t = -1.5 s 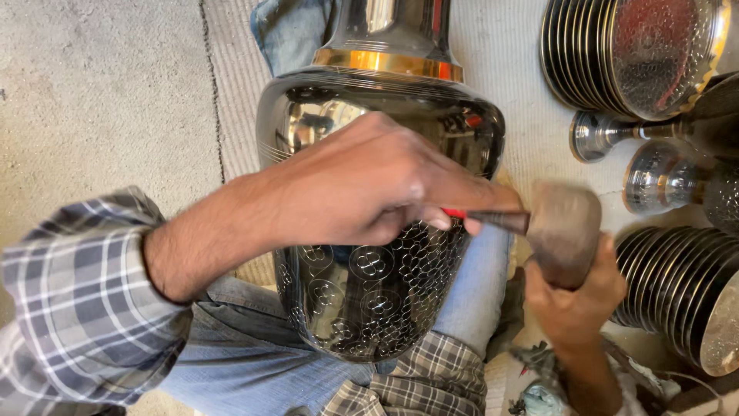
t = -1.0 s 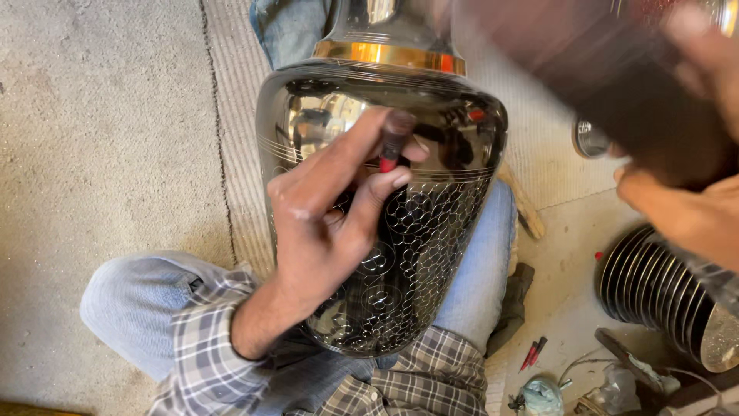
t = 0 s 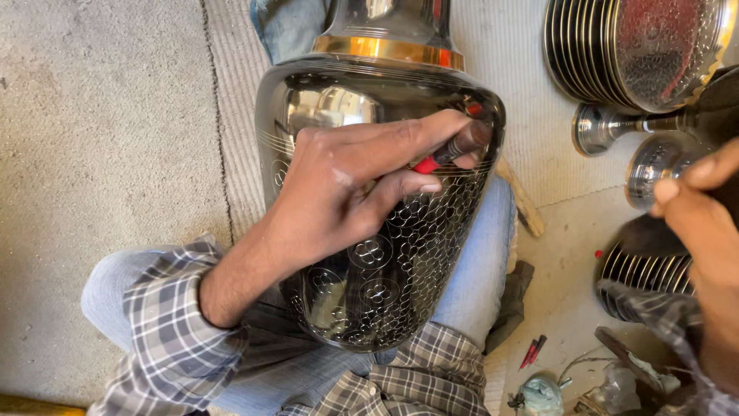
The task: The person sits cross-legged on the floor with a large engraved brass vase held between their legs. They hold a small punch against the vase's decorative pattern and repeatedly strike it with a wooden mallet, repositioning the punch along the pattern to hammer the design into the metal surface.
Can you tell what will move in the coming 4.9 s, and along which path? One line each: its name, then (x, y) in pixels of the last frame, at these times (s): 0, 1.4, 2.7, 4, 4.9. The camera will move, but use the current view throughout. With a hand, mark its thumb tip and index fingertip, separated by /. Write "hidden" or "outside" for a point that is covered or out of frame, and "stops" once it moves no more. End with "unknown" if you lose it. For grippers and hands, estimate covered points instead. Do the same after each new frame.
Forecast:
small metal punch with red band: (448, 151) (392, 155) (443, 185) (333, 178) (427, 170)
dark wooden mallet stick: hidden (526, 115) (547, 174) (417, 65) (621, 121)
left hand: (433, 185)/(452, 130) (386, 165)/(395, 119) (415, 193)/(466, 159) (367, 187)/(324, 150) (413, 188)/(429, 145)
right hand: (647, 181)/(672, 177) (598, 166)/(610, 86) (580, 214)/(624, 170) (534, 117)/(517, 84) (592, 198)/(637, 112)

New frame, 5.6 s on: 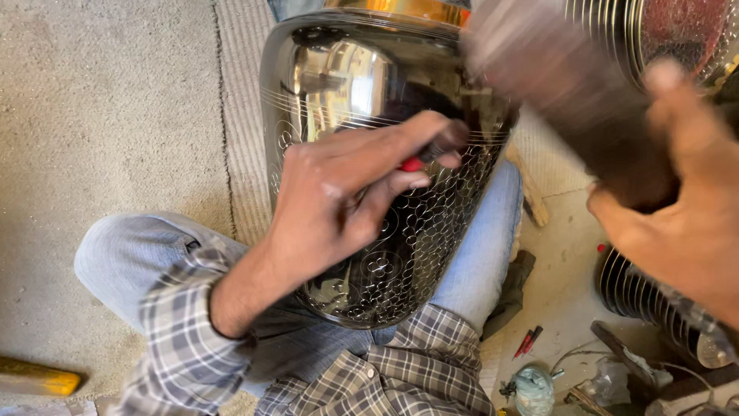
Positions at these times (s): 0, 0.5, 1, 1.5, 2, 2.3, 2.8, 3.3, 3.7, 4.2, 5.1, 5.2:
small metal punch with red band: (428, 154) (335, 160) (356, 155) (446, 169) (430, 176) (375, 160) (358, 185) (387, 173) (446, 184) (439, 185) (344, 175) (349, 170)
dark wooden mallet stick: (577, 104) (435, 84) (646, 35) (585, 125) (532, 146) (567, 83) (435, 129) (487, 115) (547, 166) (627, 161) (443, 118) (459, 85)
left hand: (402, 161)/(433, 125) (370, 170)/(328, 129) (386, 169)/(348, 129) (422, 183)/(453, 146) (401, 173)/(447, 145) (390, 170)/(378, 129) (375, 182)/(337, 147) (396, 176)/(384, 132) (415, 193)/(458, 166) (407, 185)/(454, 160) (376, 185)/(340, 152) (379, 184)/(339, 144)
right hand: (610, 176)/(631, 107) (572, 85)/(456, 16) (640, 92)/outside (593, 199)/(622, 130) (579, 194)/(642, 113) (596, 134)/(544, 55) (553, 115)/(463, 44) (603, 157)/(589, 67) (571, 214)/(624, 154) (563, 209)/(629, 146) (579, 122)/(482, 69) (568, 116)/(522, 46)

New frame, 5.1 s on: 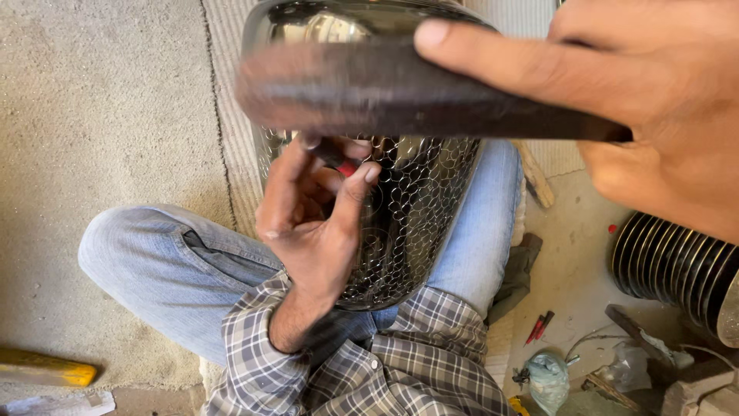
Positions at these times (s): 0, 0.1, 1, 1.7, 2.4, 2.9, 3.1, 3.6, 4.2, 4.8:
small metal punch with red band: (334, 158) (337, 152) (450, 175) (401, 155) (404, 157) (458, 192) (468, 218) (415, 161) (369, 160) (206, 211)
dark wooden mallet stick: (427, 92) (440, 56) (637, 145) (531, 109) (682, 116) (587, 177) (598, 230) (641, 149) (475, 81) (603, 147)
left hand: (367, 167)/(327, 134) (369, 165)/(324, 125) (417, 185)/(461, 155) (400, 164)/(409, 125) (411, 171)/(411, 132) (420, 190)/(473, 173) (421, 204)/(488, 199) (412, 179)/(422, 131) (384, 174)/(368, 138) (231, 207)/(187, 194)
right hand: (567, 87)/(460, 37) (554, 80)/(497, 7) (563, 209)/(621, 150) (581, 169)/(574, 95) (603, 161)/(609, 110) (563, 217)/(627, 166) (542, 235)/(614, 218) (574, 204)/(645, 178) (579, 141)/(498, 57) (529, 191)/(575, 156)

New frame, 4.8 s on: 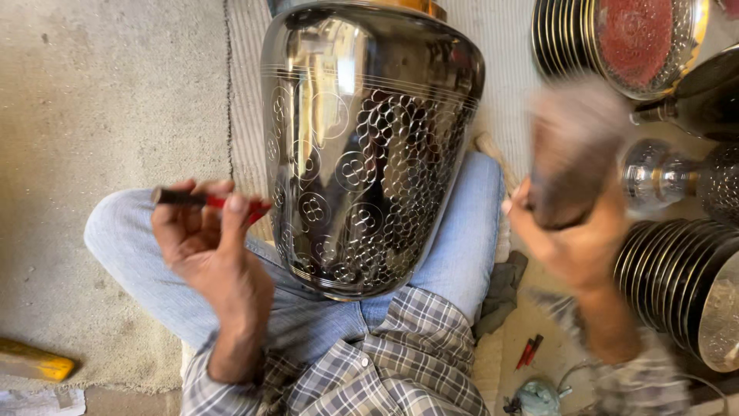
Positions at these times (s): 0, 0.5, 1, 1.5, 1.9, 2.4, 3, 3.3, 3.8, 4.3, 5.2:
small metal punch with red band: (210, 200) (229, 284) (257, 277) (301, 204) (372, 139) (443, 184) (446, 204) (448, 195) (423, 164) (379, 155) (346, 197)
dark wooden mallet stick: (574, 156) (590, 262) (577, 272) (561, 243) (566, 247) (558, 261) (524, 241) (536, 230) (587, 145) (537, 59) (402, 143)
left hand: (234, 198)/(194, 182) (244, 283)/(218, 267) (272, 280)/(248, 257) (315, 218)/(299, 178) (378, 168)/(381, 113) (423, 198)/(470, 171) (429, 216)/(484, 203) (426, 209)/(477, 185) (406, 175)/(436, 141) (387, 166)/(378, 123) (362, 190)/(317, 179)
right hand: (511, 199)/(549, 163) (491, 245)/(531, 227) (485, 252)/(518, 232) (479, 248)/(500, 237) (488, 269)/(507, 260) (498, 280)/(542, 259) (519, 265)/(577, 249) (517, 257)/(555, 230) (534, 218)/(597, 149) (536, 153)/(569, 17) (552, 121)/(389, 122)

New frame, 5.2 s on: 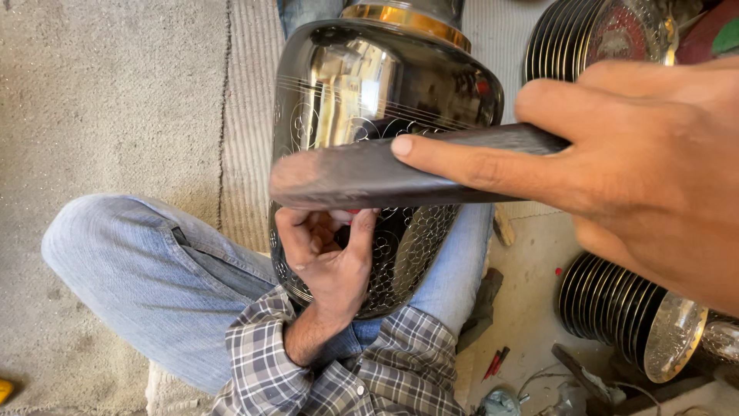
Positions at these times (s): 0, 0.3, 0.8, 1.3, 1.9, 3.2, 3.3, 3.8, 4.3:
small metal punch with red band: (346, 213) (337, 197) (366, 196) (435, 202) (447, 229) (330, 189) (329, 189) (378, 178) (402, 191)
dark wooden mallet stick: (421, 170) (394, 132) (440, 154) (557, 212) (580, 251) (402, 96) (371, 57) (484, 101) (513, 182)
left hand: (363, 207)/(318, 192) (366, 201)/(319, 183) (377, 195)/(353, 173) (423, 210)/(455, 184) (421, 232)/(474, 216) (361, 196)/(314, 167) (361, 198)/(313, 167) (391, 199)/(379, 154) (404, 209)/(413, 159)
right hand: (566, 164)/(415, 150) (564, 133)/(432, 98) (573, 160)/(459, 106) (545, 253)/(596, 205) (538, 271)/(604, 244) (560, 122)/(459, 67) (555, 128)/(461, 52) (565, 168)/(510, 89) (575, 230)/(568, 157)

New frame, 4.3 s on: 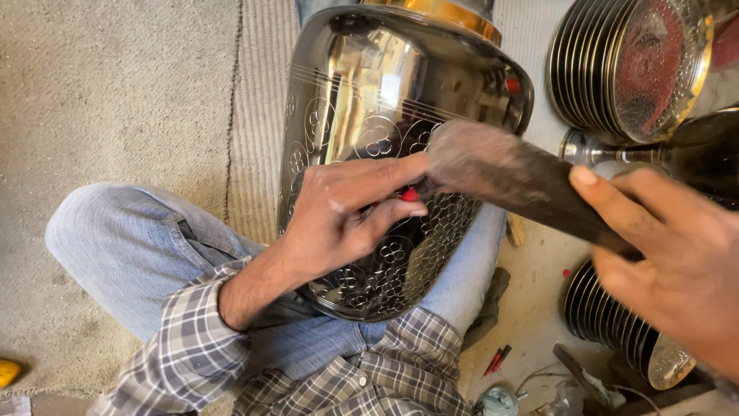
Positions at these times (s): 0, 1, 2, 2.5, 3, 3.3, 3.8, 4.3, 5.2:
small metal punch with red band: (417, 191) (459, 235) (367, 160) (408, 169) (439, 197) (464, 227) (460, 223) (381, 156) (355, 151)
dark wooden mallet stick: (531, 185) (552, 252) (490, 103) (549, 119) (540, 216) (640, 245) (551, 246) (530, 147) (487, 94)
left hand: (417, 209)/(430, 158) (422, 224)/(484, 219) (387, 180)/(362, 133) (409, 198)/(413, 146) (420, 202)/(462, 181) (426, 216)/(495, 214) (421, 212)/(480, 207) (395, 174)/(393, 130) (385, 173)/(351, 134)
right hand: (593, 237)/(594, 163) (539, 272)/(576, 257) (600, 171)/(567, 90) (594, 206)/(594, 125) (565, 253)/(605, 208) (568, 269)/(676, 257) (560, 256)/(627, 240) (596, 216)/(601, 144) (620, 167)/(567, 87)

